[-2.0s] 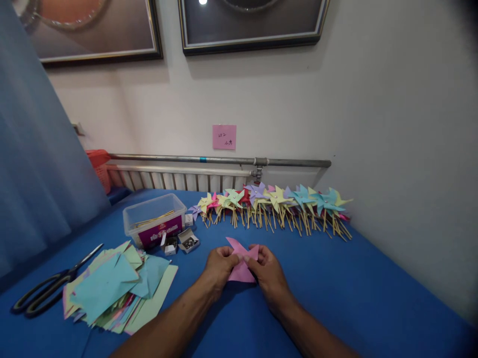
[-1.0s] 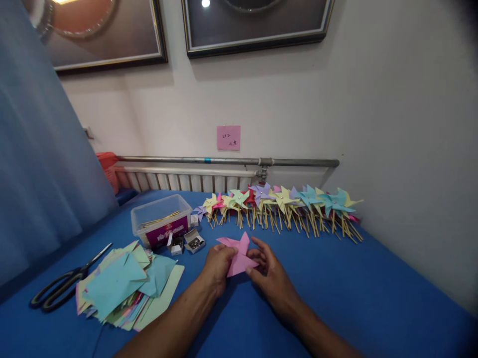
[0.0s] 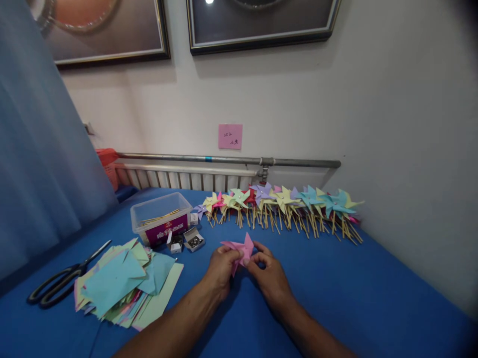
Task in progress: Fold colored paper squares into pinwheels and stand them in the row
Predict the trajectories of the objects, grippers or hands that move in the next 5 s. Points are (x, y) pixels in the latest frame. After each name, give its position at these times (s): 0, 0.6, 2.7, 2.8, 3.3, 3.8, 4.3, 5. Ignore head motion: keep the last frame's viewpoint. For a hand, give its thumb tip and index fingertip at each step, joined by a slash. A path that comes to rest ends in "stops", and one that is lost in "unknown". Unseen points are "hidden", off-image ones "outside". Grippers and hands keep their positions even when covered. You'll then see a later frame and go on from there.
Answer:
pink paper pinwheel: (241, 253) (244, 254) (249, 258) (249, 258) (253, 255) stops
left hand: (245, 253)/(238, 254) (247, 255)/(241, 257) (249, 256)/(239, 260) (250, 256)/(239, 261) (217, 239)/(217, 244) (199, 241)/(201, 243) (196, 242)/(196, 244) (195, 239)/(198, 240)
right hand: (245, 259)/(249, 268) (246, 257)/(253, 260) (248, 255)/(247, 257) (248, 255)/(246, 257) (253, 252)/(250, 253) stops

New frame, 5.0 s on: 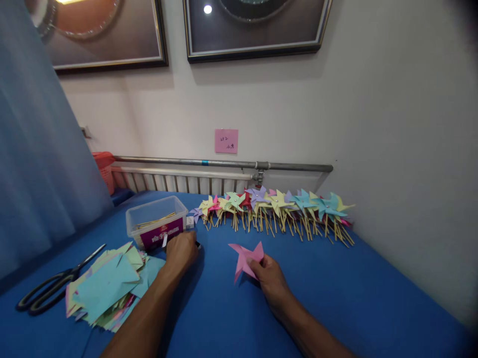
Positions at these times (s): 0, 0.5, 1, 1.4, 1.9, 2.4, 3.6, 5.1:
left hand: (190, 242)/(193, 243) (216, 256)/(218, 263) (213, 255)/(213, 258) (217, 258)/(219, 260) (218, 258)/(221, 260) (222, 258)/(221, 263) (224, 257)/(223, 260) unknown

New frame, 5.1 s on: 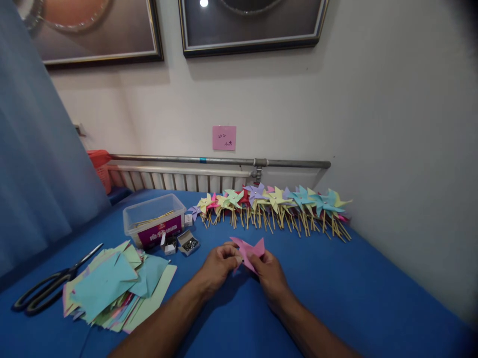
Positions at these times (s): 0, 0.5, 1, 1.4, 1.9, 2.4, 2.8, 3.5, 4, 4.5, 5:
right hand: (247, 250)/(245, 251) (243, 252)/(240, 252) (245, 251)/(240, 253) (243, 254)/(242, 256) (239, 256)/(240, 258) (239, 256)/(241, 261) (239, 256)/(241, 260) (242, 252)/(241, 258) (240, 255)/(237, 258) (240, 255)/(236, 256) (240, 256)/(240, 261)

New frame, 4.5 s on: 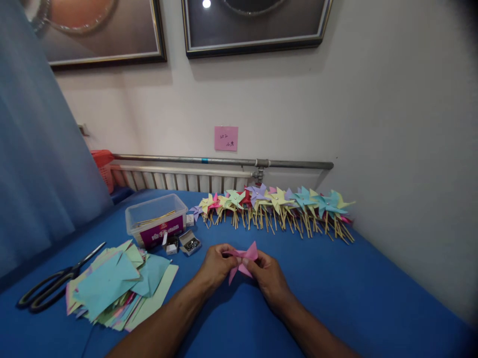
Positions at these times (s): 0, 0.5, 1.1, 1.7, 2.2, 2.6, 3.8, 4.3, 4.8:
left hand: (244, 260)/(238, 257) (246, 260)/(237, 259) (245, 261)/(238, 260) (244, 258)/(240, 258) (243, 255)/(238, 258) (237, 240)/(236, 256) (180, 214)/(174, 217) (176, 205)/(173, 213) unknown

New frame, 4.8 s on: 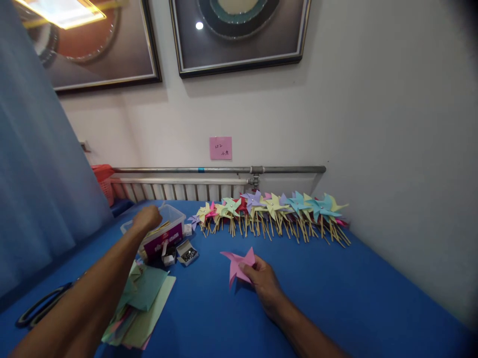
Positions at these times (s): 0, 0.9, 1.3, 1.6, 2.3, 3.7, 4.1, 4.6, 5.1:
pink paper pinwheel: (239, 265) (239, 265) (240, 264) (240, 265) (240, 265) (241, 263) (241, 263) (244, 261) (238, 252)
small metal thumbtack: hidden (239, 263) (240, 263) (240, 264) (240, 264) (241, 263) (242, 263) (244, 261) (238, 252)
thin wooden stick: hidden hidden hidden hidden hidden hidden (215, 308) (224, 298) (229, 287)
right hand: (239, 262)/(239, 263) (240, 260)/(238, 259) (241, 260)/(239, 258) (240, 262)/(238, 259) (240, 262)/(239, 259) (242, 260)/(242, 257) (241, 260)/(242, 258) (243, 259)/(244, 258) (254, 248)/(254, 255)

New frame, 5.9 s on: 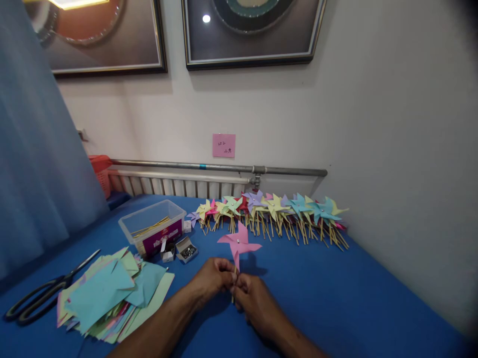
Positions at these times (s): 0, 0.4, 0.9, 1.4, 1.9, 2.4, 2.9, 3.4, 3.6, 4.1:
thin wooden stick: (235, 276) (235, 275) (236, 269) (237, 268) (238, 267) (236, 265) stops
right hand: (232, 287)/(233, 296) (233, 289)/(234, 295) (236, 283)/(236, 290) (237, 283)/(238, 291) (237, 284)/(235, 291) (237, 284)/(235, 295) (236, 281)/(237, 292) (236, 280)/(239, 288) stops

